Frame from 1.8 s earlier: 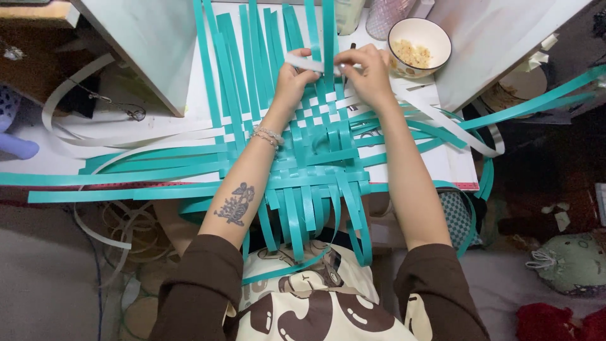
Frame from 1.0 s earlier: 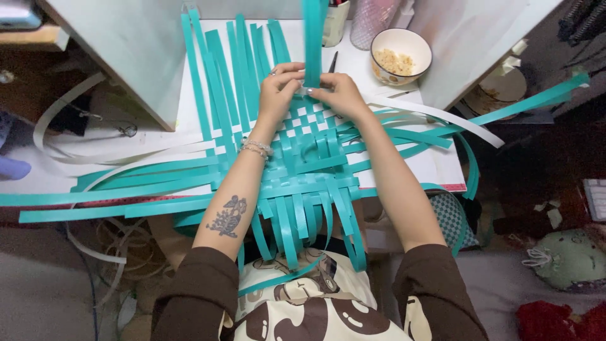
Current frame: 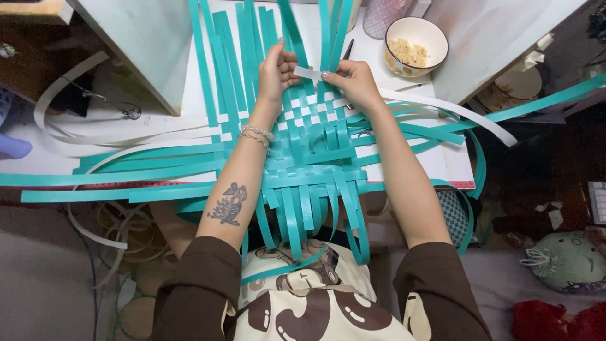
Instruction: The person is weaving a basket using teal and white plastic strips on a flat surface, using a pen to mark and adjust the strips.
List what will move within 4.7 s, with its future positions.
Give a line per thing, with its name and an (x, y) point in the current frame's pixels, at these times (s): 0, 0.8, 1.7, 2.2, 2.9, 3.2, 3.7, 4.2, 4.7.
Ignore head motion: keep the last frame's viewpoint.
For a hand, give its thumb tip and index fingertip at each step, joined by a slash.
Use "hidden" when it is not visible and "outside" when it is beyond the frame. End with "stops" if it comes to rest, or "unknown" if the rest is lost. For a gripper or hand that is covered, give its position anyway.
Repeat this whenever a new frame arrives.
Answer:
white plastic strip: (402, 97) (398, 96) (400, 99) (398, 98) (396, 95) (394, 95) (391, 94) (389, 93) (379, 81)
teal and white woven basket base: (303, 147) (301, 146) (298, 146) (297, 145) (295, 145) (295, 146) (296, 147) (295, 147) (290, 145)
left hand: (283, 41)/(299, 60) (303, 70)/(301, 84) (310, 62)/(308, 60) (299, 65)/(301, 66) (288, 61)/(288, 57) (282, 83)/(292, 77) (294, 78)/(293, 71) (288, 80)/(287, 85) (280, 86)/(270, 94)
right hand: (322, 75)/(326, 79) (331, 69)/(323, 76) (305, 87)/(313, 61) (301, 82)/(311, 66) (305, 80)/(311, 61) (305, 80)/(312, 62) (305, 81)/(314, 62) (315, 72)/(334, 37) (298, 62)/(296, 62)

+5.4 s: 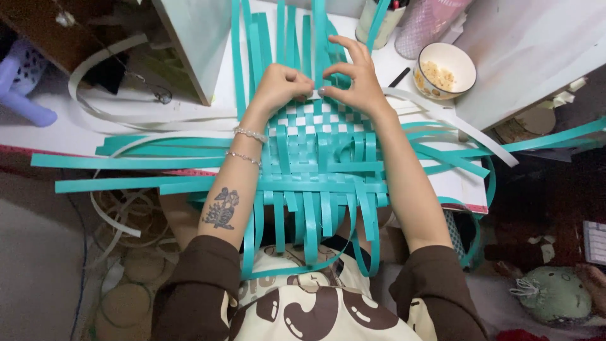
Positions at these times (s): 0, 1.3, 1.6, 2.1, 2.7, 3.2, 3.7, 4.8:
left hand: (312, 91)/(308, 96) (310, 84)/(294, 90) (308, 88)/(310, 82) (308, 91)/(303, 86) (305, 91)/(296, 69) (305, 91)/(295, 62) (300, 92)/(296, 41) (291, 67)/(288, 73)
right hand: (317, 90)/(322, 81) (316, 91)/(323, 95) (316, 91)/(322, 95) (313, 91)/(324, 96) (315, 91)/(322, 84) (311, 89)/(312, 82) (307, 92)/(308, 66) (306, 93)/(310, 92)

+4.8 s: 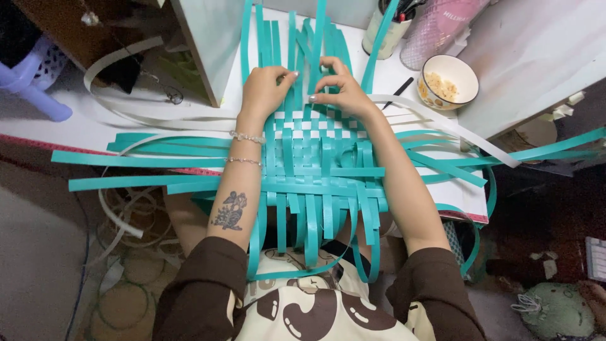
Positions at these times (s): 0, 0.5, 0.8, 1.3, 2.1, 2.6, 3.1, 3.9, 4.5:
white plastic strip: (390, 99) (396, 100) (398, 102) (391, 100) (387, 99) (385, 101) (386, 106) (366, 99) (373, 98)
teal and white woven basket base: (308, 154) (308, 154) (309, 156) (307, 154) (305, 154) (296, 152) (295, 153) (285, 158) (291, 159)
left hand: (297, 73)/(294, 78) (305, 74)/(302, 81) (301, 83)/(305, 85) (299, 96)/(306, 96) (283, 101)/(281, 88) (280, 88)/(273, 80) (286, 85)/(278, 69) (271, 103)/(275, 83) (286, 79)/(270, 87)
right hand: (311, 98)/(315, 97) (309, 97)/(317, 97) (311, 99)/(318, 97) (307, 97)/(312, 99) (316, 85)/(318, 59) (305, 96)/(294, 84) (294, 67)/(295, 54) (284, 107)/(284, 104) (291, 98)/(290, 109)

